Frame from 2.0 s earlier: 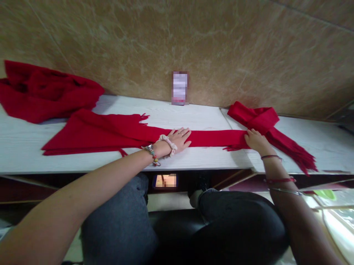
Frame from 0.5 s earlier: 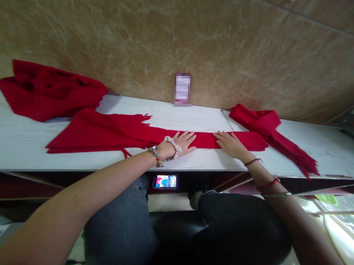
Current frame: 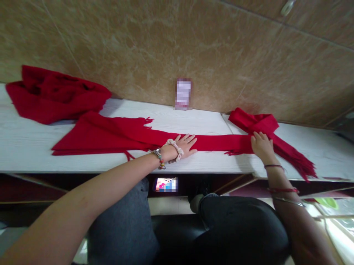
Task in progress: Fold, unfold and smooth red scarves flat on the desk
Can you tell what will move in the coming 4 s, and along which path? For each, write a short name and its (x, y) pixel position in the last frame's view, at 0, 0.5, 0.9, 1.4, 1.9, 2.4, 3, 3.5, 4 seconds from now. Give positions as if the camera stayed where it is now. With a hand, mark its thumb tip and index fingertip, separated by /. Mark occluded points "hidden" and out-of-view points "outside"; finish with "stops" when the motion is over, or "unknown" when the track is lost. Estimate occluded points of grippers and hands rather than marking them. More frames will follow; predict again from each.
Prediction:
red fringed scarf: (161, 139) (160, 138) (173, 142) (162, 141) (160, 140) (158, 139) (159, 140) (163, 141) (167, 141)
right hand: (250, 136)/(248, 131) (202, 146)/(198, 139) (188, 147)/(183, 140) (174, 149)/(169, 144) (167, 144)/(165, 141) (170, 139)/(165, 137) (171, 149)/(163, 145) (176, 147)/(172, 137) (182, 141)/(176, 133)

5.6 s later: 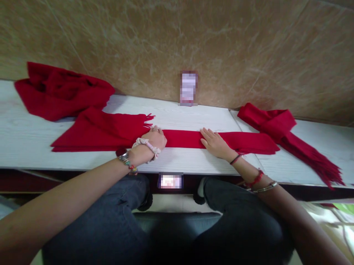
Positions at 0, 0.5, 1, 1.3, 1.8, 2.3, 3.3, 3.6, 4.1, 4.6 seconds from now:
red fringed scarf: (170, 138) (166, 136) (167, 135) (166, 135) (165, 136) (172, 137) (160, 137) (159, 137) (167, 138) (176, 138)
right hand: (201, 141)/(199, 131) (202, 139)/(200, 130) (202, 139)/(201, 130) (201, 138)/(199, 130) (193, 140)/(189, 131) (191, 139)/(189, 131) (171, 144)/(163, 140) (171, 144)/(163, 140) (173, 143)/(168, 134) (184, 139)/(181, 130)

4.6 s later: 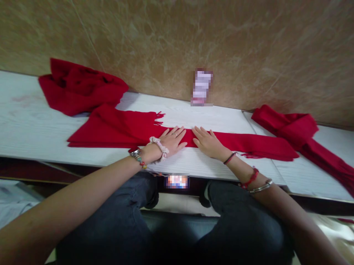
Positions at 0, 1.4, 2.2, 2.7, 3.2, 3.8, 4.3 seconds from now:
red fringed scarf: (187, 138) (191, 140) (192, 131) (251, 116) (263, 141) (253, 141) (252, 142)
left hand: (184, 142)/(185, 130) (203, 137)/(201, 134) (204, 125)/(204, 126) (277, 98)/(273, 93) (260, 149)/(261, 132) (240, 136)/(249, 130) (237, 138)/(251, 138)
right hand: (195, 140)/(192, 130) (209, 146)/(205, 146) (209, 136)/(205, 136) (295, 118)/(283, 107) (290, 150)/(282, 138) (285, 148)/(270, 143) (288, 152)/(272, 140)

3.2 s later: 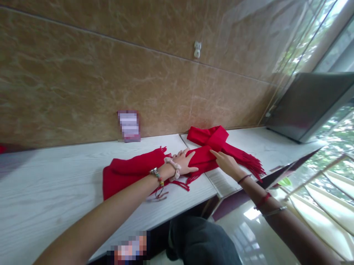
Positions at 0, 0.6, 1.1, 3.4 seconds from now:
red fringed scarf: (198, 159) (191, 162) (190, 164) (151, 180)
left hand: (196, 169)/(194, 153) (177, 163)/(185, 153) (175, 166)/(188, 161) (99, 178)/(103, 172)
right hand: (217, 159)/(211, 151) (215, 159)/(205, 157) (216, 162)/(203, 156) (147, 175)/(144, 167)

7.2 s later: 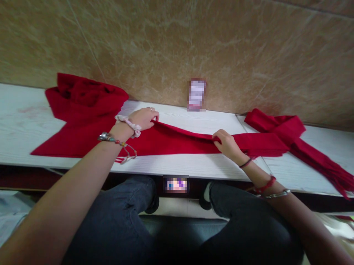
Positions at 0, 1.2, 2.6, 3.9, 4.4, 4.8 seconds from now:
red fringed scarf: (173, 140) (172, 143) (170, 144) (178, 144) stops
left hand: (153, 124)/(158, 123) (145, 132)/(153, 131) (150, 137)/(159, 131) (167, 143)/(174, 138) (165, 146)/(174, 141) (165, 148)/(173, 144)
right hand: (216, 141)/(211, 140) (218, 146)/(208, 140) (219, 147)/(210, 140) (217, 146)/(208, 140) (218, 147)/(207, 141) (216, 151)/(206, 145)

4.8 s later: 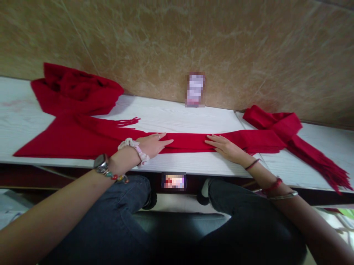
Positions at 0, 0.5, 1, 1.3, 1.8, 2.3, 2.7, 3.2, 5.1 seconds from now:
red fringed scarf: (176, 143) (173, 136) (174, 139) (175, 138) (174, 140) (174, 140) (178, 140) (182, 141) (185, 140)
left hand: (162, 144)/(170, 140) (159, 136)/(167, 130) (160, 141)/(168, 138) (161, 141)/(170, 138) (162, 144)/(167, 143) (161, 141)/(167, 143) (170, 144)/(171, 141) (181, 147)/(181, 136) (177, 145)/(181, 143)
right hand: (214, 147)/(204, 141) (209, 144)/(200, 139) (213, 145)/(203, 141) (212, 145)/(203, 139) (211, 147)/(202, 142) (212, 147)/(202, 143) (209, 150)/(200, 146) (207, 147)/(198, 141) (205, 149)/(196, 142)

